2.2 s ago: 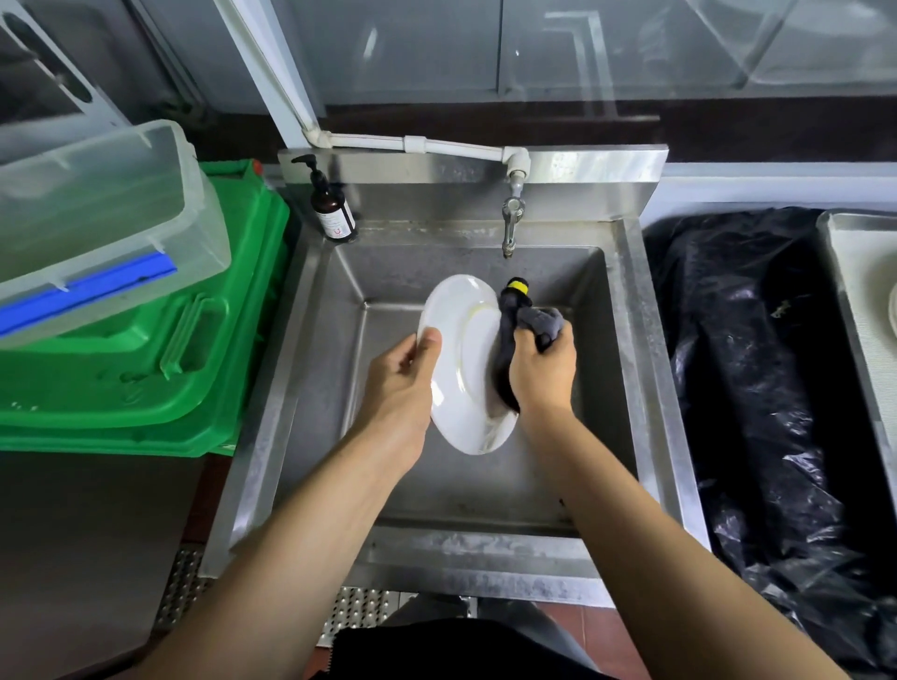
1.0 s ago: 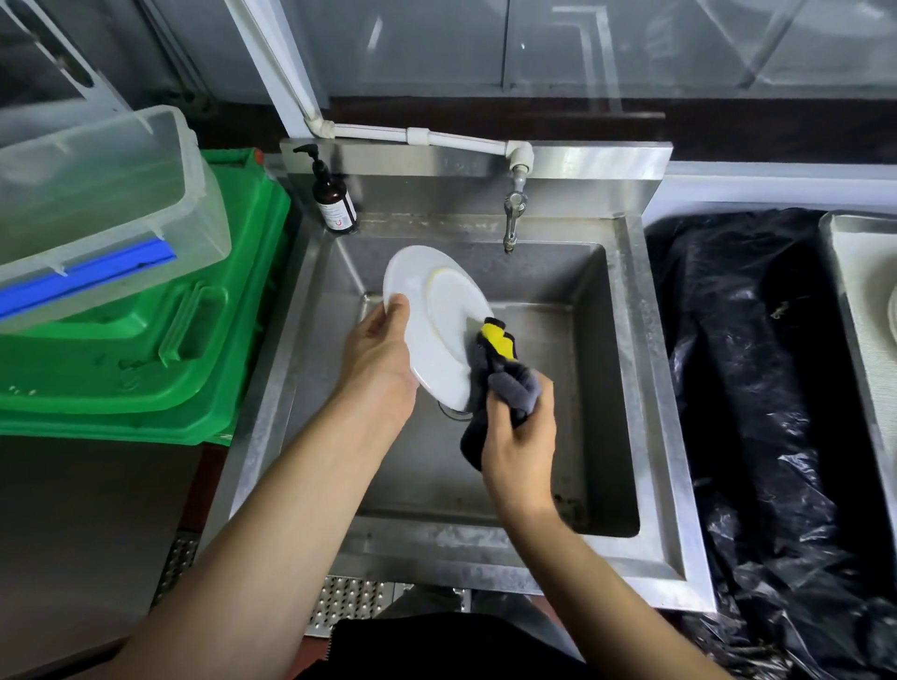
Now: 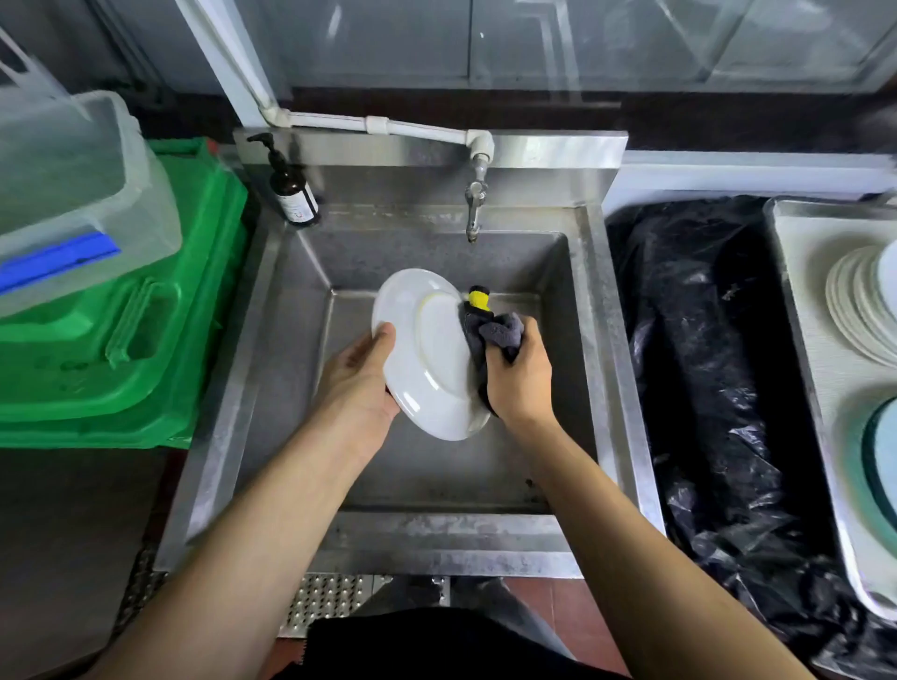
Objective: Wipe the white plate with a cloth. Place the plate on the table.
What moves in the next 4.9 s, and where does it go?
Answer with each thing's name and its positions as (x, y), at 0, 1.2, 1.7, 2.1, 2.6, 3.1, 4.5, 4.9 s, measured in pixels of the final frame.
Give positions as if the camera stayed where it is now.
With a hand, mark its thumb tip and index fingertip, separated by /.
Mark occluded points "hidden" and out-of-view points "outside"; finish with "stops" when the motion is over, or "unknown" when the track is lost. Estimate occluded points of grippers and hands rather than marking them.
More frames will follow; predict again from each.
white plate: (433, 355) (521, 350) (499, 382) (555, 377) (740, 347) outside outside outside
gray and yellow cloth: (489, 331) (634, 426) stops
left hand: (396, 326)/(407, 323) (514, 361)/(512, 384) (531, 437)/(544, 409) (517, 368)/(517, 331) (698, 325)/(681, 281) (893, 309)/(886, 279) outside outside
right hand: (494, 338)/(498, 330) (589, 325)/(569, 345) (577, 395)/(566, 395) (650, 404)/(642, 399) (841, 394)/(842, 381) outside outside outside

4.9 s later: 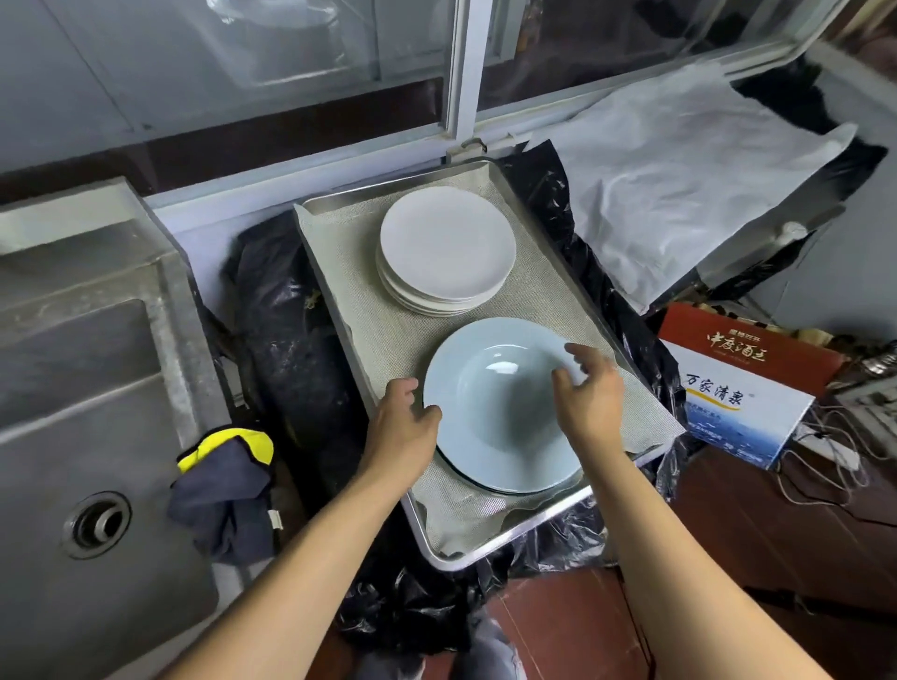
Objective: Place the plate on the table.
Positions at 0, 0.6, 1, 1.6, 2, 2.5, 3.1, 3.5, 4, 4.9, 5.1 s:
stack of light blue plates: (510, 405) (511, 404) (511, 403) (495, 432) (343, 512) outside hidden hidden hidden hidden hidden
left hand: (432, 408)/(415, 380) (475, 436)/(435, 427) (493, 430)/(436, 424) (453, 480)/(389, 463) (285, 614)/(190, 646) outside unknown
right hand: (559, 375)/(565, 352) (551, 389)/(580, 363) (544, 383)/(575, 375) (529, 396)/(561, 368) (374, 456)/(404, 399) outside unknown

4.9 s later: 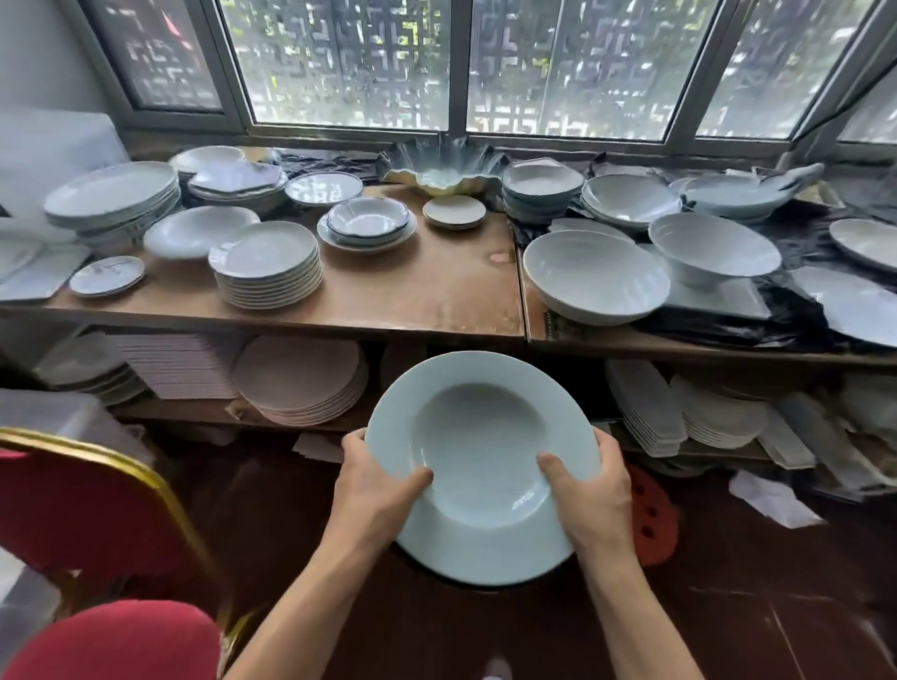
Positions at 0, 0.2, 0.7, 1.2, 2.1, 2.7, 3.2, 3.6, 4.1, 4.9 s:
stack of light blue plates: (481, 467) (473, 388) (471, 283) (457, 248) (475, 255) (475, 253) (475, 253) (475, 253) hidden hidden
left hand: (430, 468)/(382, 429) (431, 381)/(390, 359) (438, 272)/(412, 268) (429, 238)/(409, 239) (452, 245)/(437, 248) (473, 218)/(473, 212) (557, 215)/(565, 211) (657, 259)/(672, 258) (896, 545)/outside unknown
right hand: (543, 456)/(573, 428) (523, 374)/(548, 353) (507, 265)/(523, 254) (485, 236)/(500, 232) (500, 249)/(515, 250) (504, 224)/(511, 215) (580, 228)/(589, 219) (680, 287)/(696, 275) outside unknown

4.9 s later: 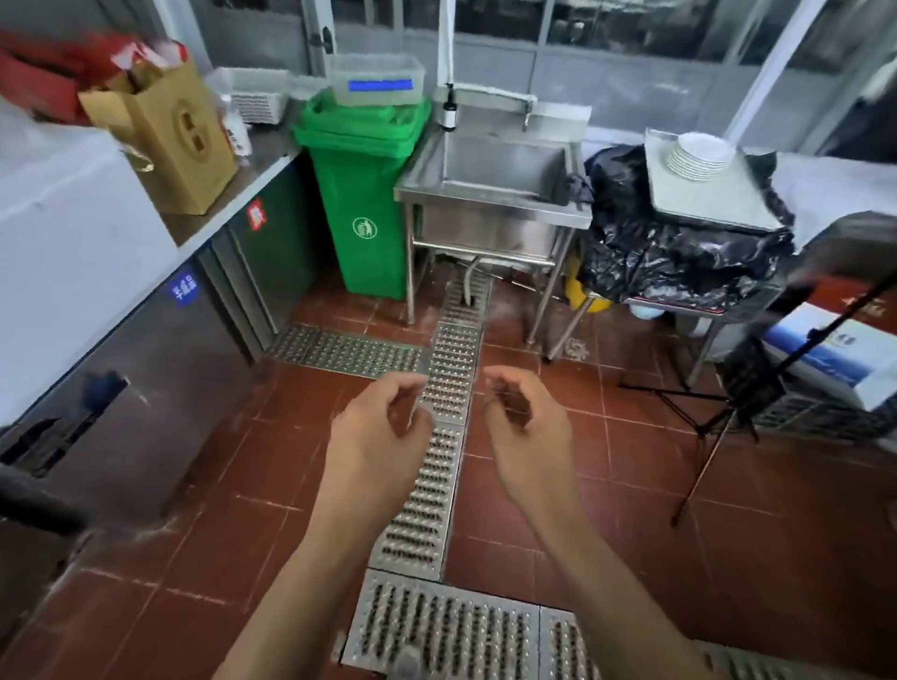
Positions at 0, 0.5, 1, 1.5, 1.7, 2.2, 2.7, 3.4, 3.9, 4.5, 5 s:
white plate: (705, 147) (705, 147) (705, 147) (705, 147) (705, 147) (705, 147) (705, 147) (708, 158) (707, 145) (653, 117) (568, 123)
stack of white plates: (701, 158) (701, 158) (701, 158) (701, 158) (701, 158) (701, 158) (701, 158) (707, 161) (705, 148) (652, 120) (567, 127)
left hand: (432, 397)/(435, 369) (579, 262)/(586, 250) (667, 186)/(674, 178) (684, 133)/(692, 127) (689, 129)/(696, 123) (702, 130)/(707, 124) (700, 140)/(679, 139) (704, 145)/(687, 156) (697, 134)/(683, 142) (644, 105)/(633, 114) (558, 108)/(545, 123)
right hand: (494, 396)/(488, 368) (620, 280)/(621, 262) (700, 207)/(701, 194) (715, 146)/(716, 137) (725, 141)/(726, 133) (743, 144)/(743, 137) (733, 150)/(741, 158) (724, 152)/(728, 161) (721, 137)/(723, 144) (665, 105)/(664, 110) (572, 106)/(571, 118)

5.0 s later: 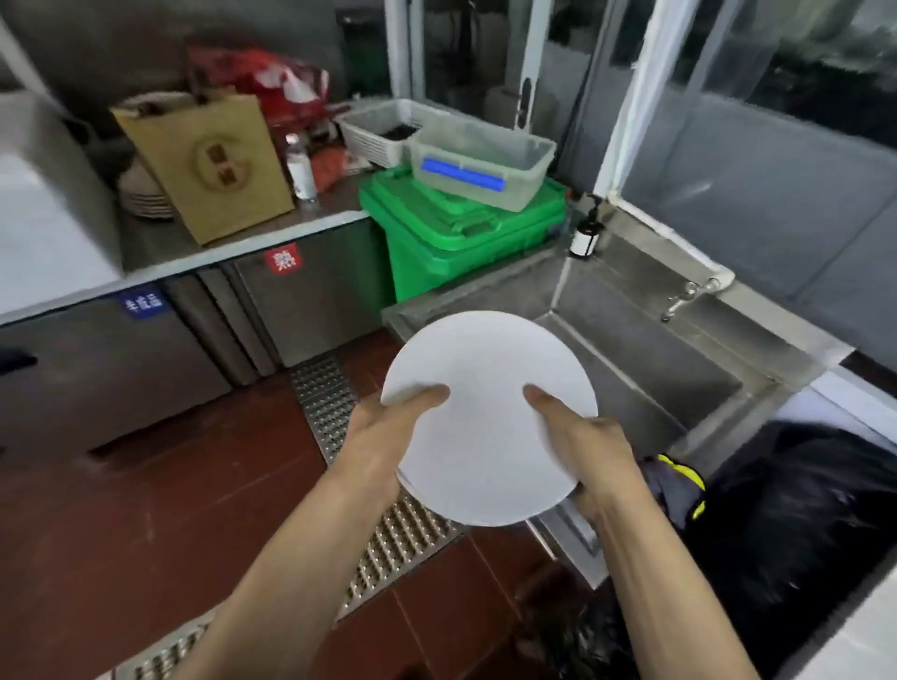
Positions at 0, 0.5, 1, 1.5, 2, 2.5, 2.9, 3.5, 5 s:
white plate: (488, 416) (93, 454) outside outside hidden hidden hidden hidden hidden
stack of white plates: (488, 421) (104, 457) outside outside hidden hidden hidden hidden hidden
left hand: (433, 386)/(412, 393) (1, 467)/(3, 479) outside unknown
right hand: (512, 389)/(525, 403) (116, 407)/(146, 410) outside outside unknown

